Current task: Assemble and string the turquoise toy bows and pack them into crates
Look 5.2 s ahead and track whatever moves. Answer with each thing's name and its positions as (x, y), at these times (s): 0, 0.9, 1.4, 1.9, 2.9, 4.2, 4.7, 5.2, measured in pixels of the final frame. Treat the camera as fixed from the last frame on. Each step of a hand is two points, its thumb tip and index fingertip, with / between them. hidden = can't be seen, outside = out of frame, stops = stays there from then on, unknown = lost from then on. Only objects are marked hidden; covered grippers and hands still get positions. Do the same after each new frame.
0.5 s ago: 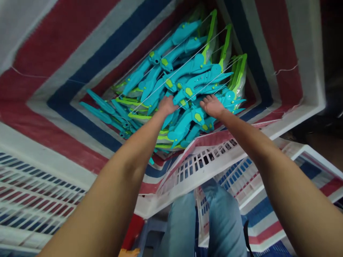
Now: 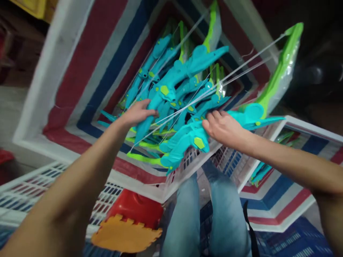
turquoise toy bow: (199, 142) (244, 172) (238, 165) (246, 166) stops
turquoise toy bow: (165, 91) hidden hidden (264, 161) (268, 162) hidden hidden hidden
turquoise toy bow: hidden hidden hidden hidden hidden (240, 156) (273, 187) (254, 165)
turquoise toy bow: hidden hidden hidden hidden hidden (149, 107) (221, 138) (290, 168)
right hand: (209, 124)/(209, 126) (241, 175)/(243, 174) (236, 168)/(239, 168) (258, 181)/(256, 177) (262, 167)/(265, 164) (260, 151)/(255, 148) (268, 193)/(267, 190) (252, 168)/(254, 167)

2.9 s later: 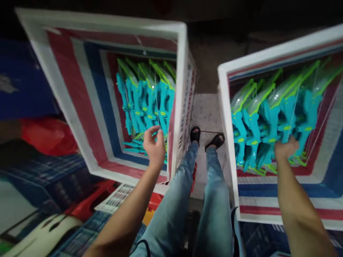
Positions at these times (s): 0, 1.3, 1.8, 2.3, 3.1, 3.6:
turquoise toy bow: hidden (171, 144) (302, 162) (279, 138) (292, 137) (292, 137)
turquoise toy bow: hidden (113, 132) (157, 133) (250, 137) (303, 139) (318, 134)
left hand: (163, 133)/(163, 129) (121, 133)/(120, 134) unknown
right hand: (278, 138)/(285, 132) (183, 130)/(185, 129) (295, 173)/(298, 169) (276, 143)/(282, 140) (301, 148)/(310, 142) (308, 138)/(315, 134)

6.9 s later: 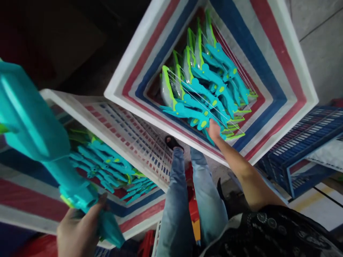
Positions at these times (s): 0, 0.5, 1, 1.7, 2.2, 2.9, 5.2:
turquoise toy bow: (204, 124) (203, 118) (205, 113) stops
turquoise toy bow: (70, 200) (160, 125) (212, 104) (212, 103) (211, 99) stops
left hand: (105, 206)/(110, 207) (150, 130)/(133, 130) (210, 97)/(210, 90) (213, 108)/(208, 96) (206, 106)/(205, 94) (113, 173)/(115, 170) (156, 118)/(148, 118)
right hand: (206, 126)/(208, 121) (207, 121)/(210, 115) (219, 112)/(221, 102) (243, 129)/(232, 126) (232, 127)/(225, 130) (108, 150)/(113, 145) (221, 98)/(225, 88)

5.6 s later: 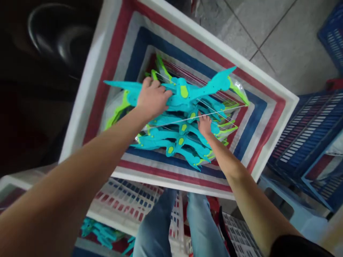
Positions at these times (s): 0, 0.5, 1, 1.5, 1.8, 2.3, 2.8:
turquoise toy bow: (184, 91) (211, 78) (218, 103) (213, 90) (202, 91) hidden hidden
left hand: (166, 105)/(169, 99) (200, 75)/(203, 77) (208, 91)/(209, 93) (173, 126)/(170, 116) (114, 204)/(107, 200) (135, 242)/(136, 239) (141, 205)/(143, 202)
right hand: (198, 121)/(199, 112) (196, 122)/(197, 115) (218, 112)/(218, 110) (216, 100)/(217, 88) (207, 99)/(207, 88) (55, 168)/(58, 156) (103, 196)/(107, 191)

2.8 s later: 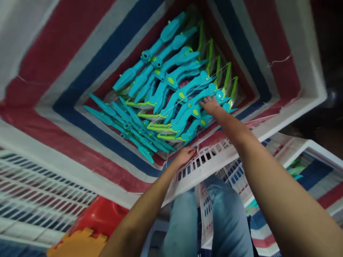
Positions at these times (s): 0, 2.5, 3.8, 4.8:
turquoise toy bow: (196, 112) (249, 183) (256, 188) (256, 188)
right hand: (204, 105)/(200, 102) (245, 188)/(245, 188) (260, 194)/(261, 192) (204, 112)/(201, 108)

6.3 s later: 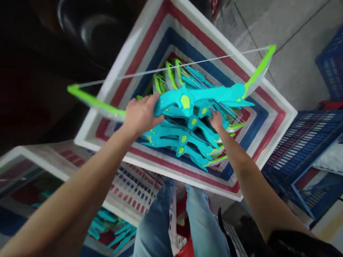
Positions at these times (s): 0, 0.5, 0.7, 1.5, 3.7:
turquoise toy bow: (185, 102) (214, 98) (213, 96) hidden hidden
left hand: (163, 117)/(159, 98) (202, 94)/(205, 85) (201, 92)/(205, 83) (92, 222)/(97, 215) outside
right hand: (209, 118)/(210, 109) (209, 117)/(209, 109) (209, 117)/(209, 109) (54, 141)/(75, 119) (170, 175)/(176, 157)

